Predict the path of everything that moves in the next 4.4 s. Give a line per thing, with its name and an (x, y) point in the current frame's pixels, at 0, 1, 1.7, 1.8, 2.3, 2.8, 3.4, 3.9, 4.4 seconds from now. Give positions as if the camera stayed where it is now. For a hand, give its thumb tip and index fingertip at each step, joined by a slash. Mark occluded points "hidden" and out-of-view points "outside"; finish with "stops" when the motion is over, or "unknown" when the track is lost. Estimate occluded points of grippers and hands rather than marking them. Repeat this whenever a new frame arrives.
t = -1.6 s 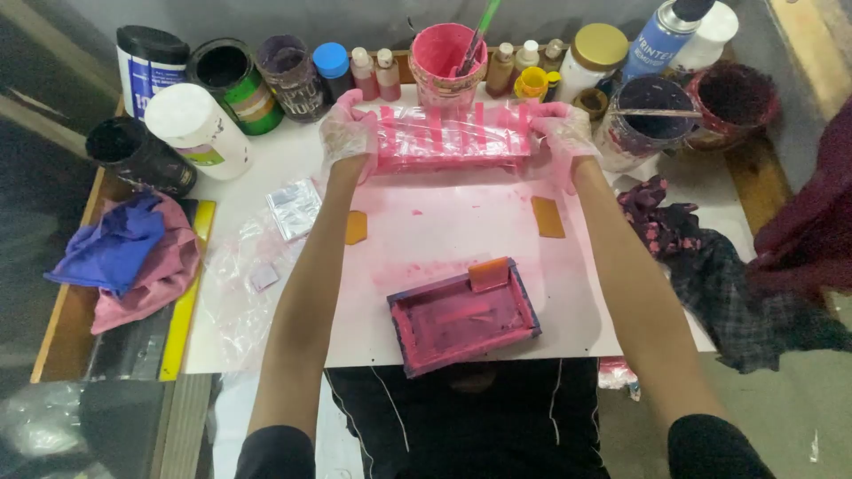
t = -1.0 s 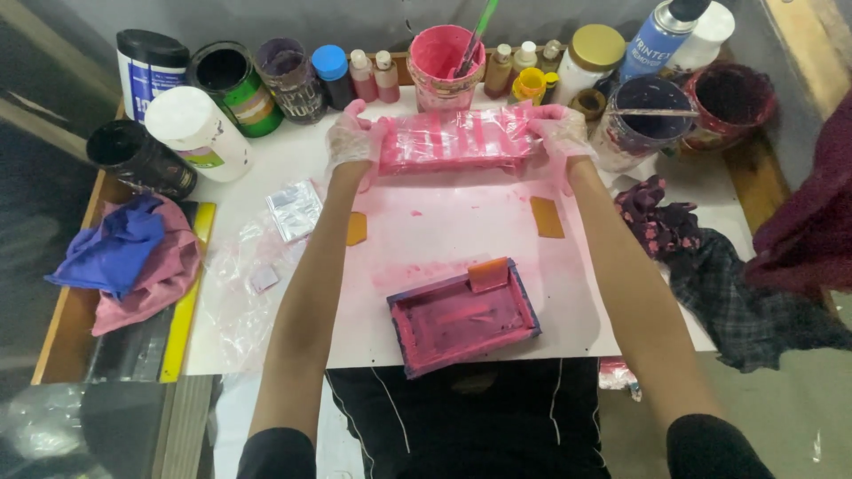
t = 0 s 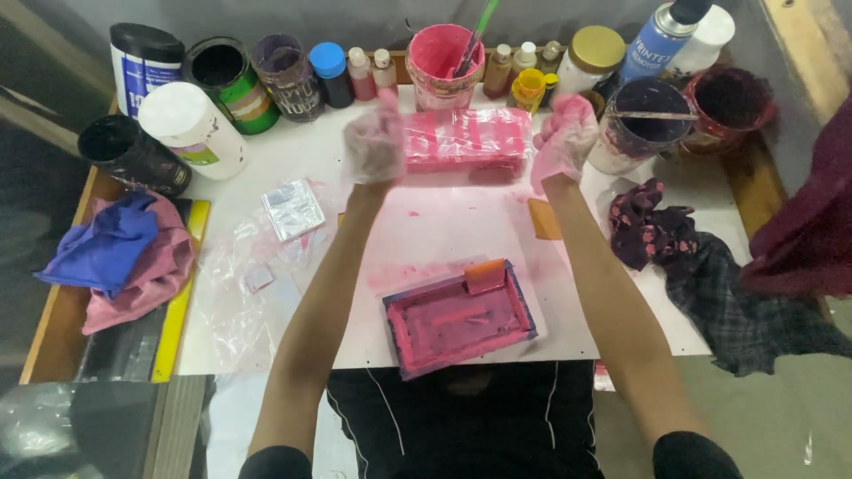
left hand: (393, 108)/(404, 124) (535, 189)/(548, 193) (519, 155)/(507, 133) (517, 152)/(512, 137) (511, 159)/(496, 190) (487, 143)/(489, 118) (334, 96)/(359, 114) (352, 120)/(367, 150) (193, 188)/(203, 180)
right hand: (575, 99)/(560, 107) (615, 89)/(626, 47) (573, 85)/(568, 78) (578, 87)/(577, 53) (663, 107)/(585, 40) (508, 170)/(499, 145) (450, 170)/(451, 178) (450, 90)/(440, 140) (275, 168)/(272, 167)

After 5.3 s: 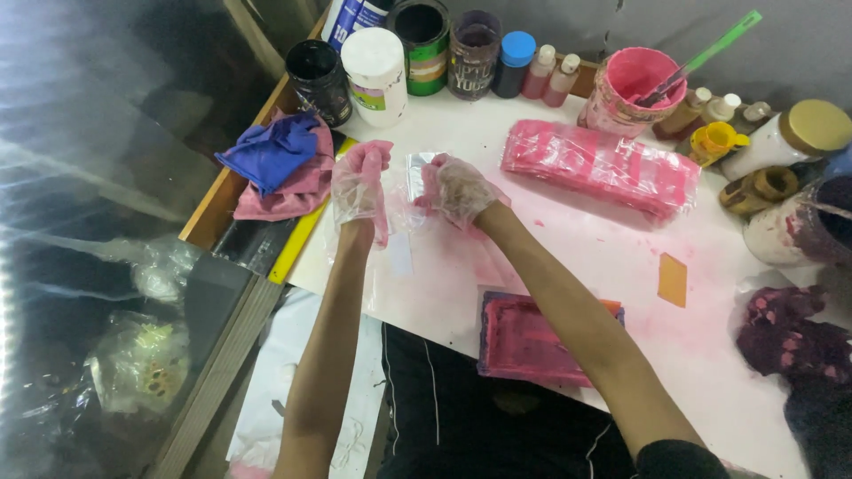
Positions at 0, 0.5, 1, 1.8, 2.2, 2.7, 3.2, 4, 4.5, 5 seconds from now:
plain clear plastic sleeve: (403, 206) (405, 205) (423, 142) (437, 129) (541, 93) (750, 162) (775, 137) (705, 171) (581, 240) (575, 248)
silver foil packet: (425, 177) (425, 178) (445, 169) (457, 204) stops
left hand: (376, 148)/(386, 147) (382, 155)/(395, 152) (417, 138)/(390, 108) (404, 125)/(411, 123) (394, 147)/(399, 153) (467, 182)/(442, 128) (518, 177)/(500, 137) (707, 126)/(731, 64) (516, 200)/(513, 175) (497, 203)/(494, 178)
right hand: (423, 179)/(426, 176) (426, 175)/(427, 174) (449, 121)/(441, 124) (480, 84)/(480, 91) (683, 17)/(665, 37) outside outside/(851, 116) (726, 202)/(683, 205) (658, 262)/(657, 253) (669, 260)/(671, 258)

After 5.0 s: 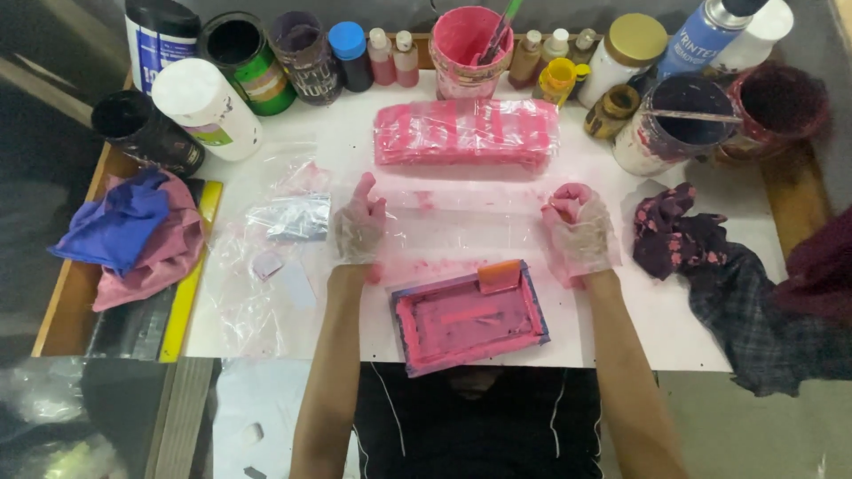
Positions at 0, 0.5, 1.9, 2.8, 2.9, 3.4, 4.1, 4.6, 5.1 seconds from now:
plain clear plastic sleeve: (463, 221) (461, 230) (489, 244) stops
pink-inked screen printing frame: (469, 318) (469, 318) (473, 321) (477, 323) (475, 326) (481, 322) (515, 340) (490, 263) (523, 233)
small orange squeegee: (499, 275) (499, 275) (497, 277) (507, 293) (506, 298) (505, 300) (598, 266) (541, 222) (543, 201)
left hand: (376, 201)/(367, 177) (380, 211)/(371, 183) (440, 284)/(439, 274) (463, 297)/(449, 290) (462, 298)/(450, 292) (467, 297)/(463, 279) (494, 288)/(480, 258) (474, 249)/(463, 216) (482, 217)/(483, 211)
right hand: (548, 204)/(550, 201) (545, 212)/(551, 208) (508, 267)/(501, 260) (511, 310)/(517, 308) (519, 318)/(517, 308) (531, 311)/(529, 305) (598, 269)/(612, 269) (552, 230)/(566, 227) (555, 208)/(568, 213)

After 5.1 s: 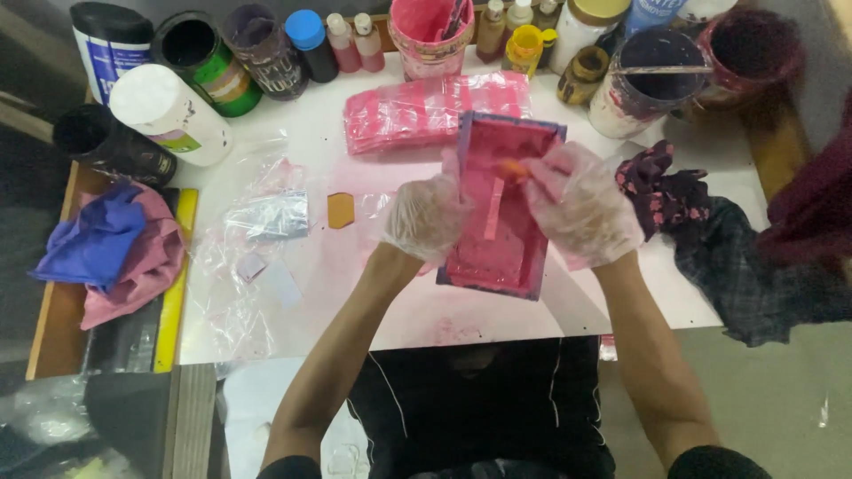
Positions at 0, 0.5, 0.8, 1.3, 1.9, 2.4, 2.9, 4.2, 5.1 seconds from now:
pink-inked screen printing frame: (501, 206) (614, 152) (528, 204) stops
small orange squeegee: (514, 170) (683, 75) (547, 146) (541, 155) (538, 157) (536, 157) (532, 157) (512, 176) (515, 201)
left hand: (456, 194)/(458, 188) (555, 128)/(553, 126) (492, 205)/(479, 201) (494, 212)/(480, 176) (507, 207)/(490, 210) (517, 237)/(482, 169) (506, 253)/(491, 170) (496, 252)/(492, 170) (497, 252)/(491, 170)
right hand: (525, 176)/(539, 180) (688, 95)/(683, 113) (560, 152)/(569, 140) (545, 156)/(556, 147) (545, 160)/(550, 152) (540, 159)/(546, 152) (539, 161)/(543, 155) (525, 187)/(526, 186) (532, 211)/(534, 209)

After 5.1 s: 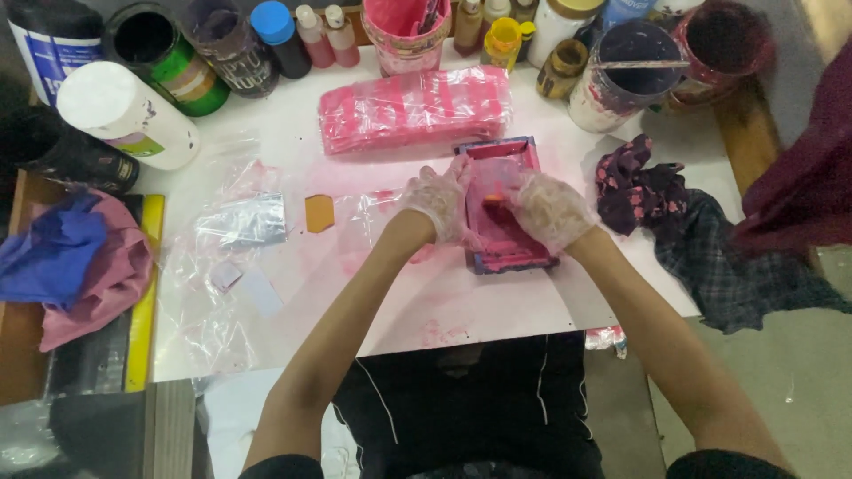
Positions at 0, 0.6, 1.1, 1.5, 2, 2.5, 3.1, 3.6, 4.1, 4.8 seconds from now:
small orange squeegee: (497, 200) (496, 234) (491, 185) (492, 205) (502, 227) (494, 185) (497, 191) (496, 219) (491, 189) (496, 241)
right hand: (514, 209)/(516, 207) (519, 235)/(522, 233) (505, 202)/(509, 201) (507, 214)/(511, 214) (527, 241)/(531, 241) (508, 211)/(514, 213) (514, 258)/(513, 255) (510, 252)/(508, 249) (494, 205)/(489, 209) (518, 243)/(516, 243)

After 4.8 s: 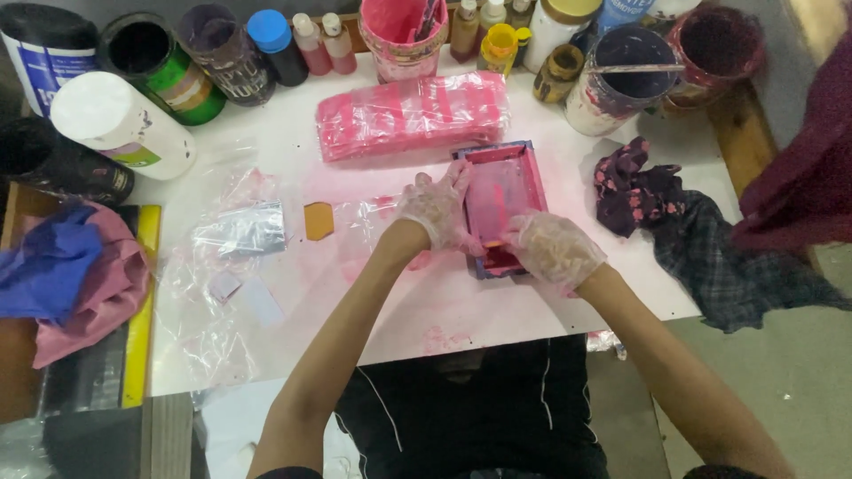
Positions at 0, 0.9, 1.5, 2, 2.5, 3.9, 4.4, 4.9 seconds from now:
small orange squeegee: (495, 245) (510, 255) (490, 164) (502, 252) (488, 161) (497, 219) (493, 169) (501, 240)
left hand: (486, 259)/(470, 173) (475, 255)/(473, 174) (477, 257)/(473, 173) (481, 258)/(474, 173) (480, 258)/(478, 171) (475, 221)/(482, 167) (492, 261)/(471, 167) (487, 260)/(472, 170)
right hand: (517, 246)/(515, 246) (523, 265)/(521, 252) (500, 175)/(508, 170) (524, 247)/(528, 240) (493, 174)/(495, 166) (506, 227)/(506, 217) (493, 212)/(487, 197) (513, 259)/(504, 246)

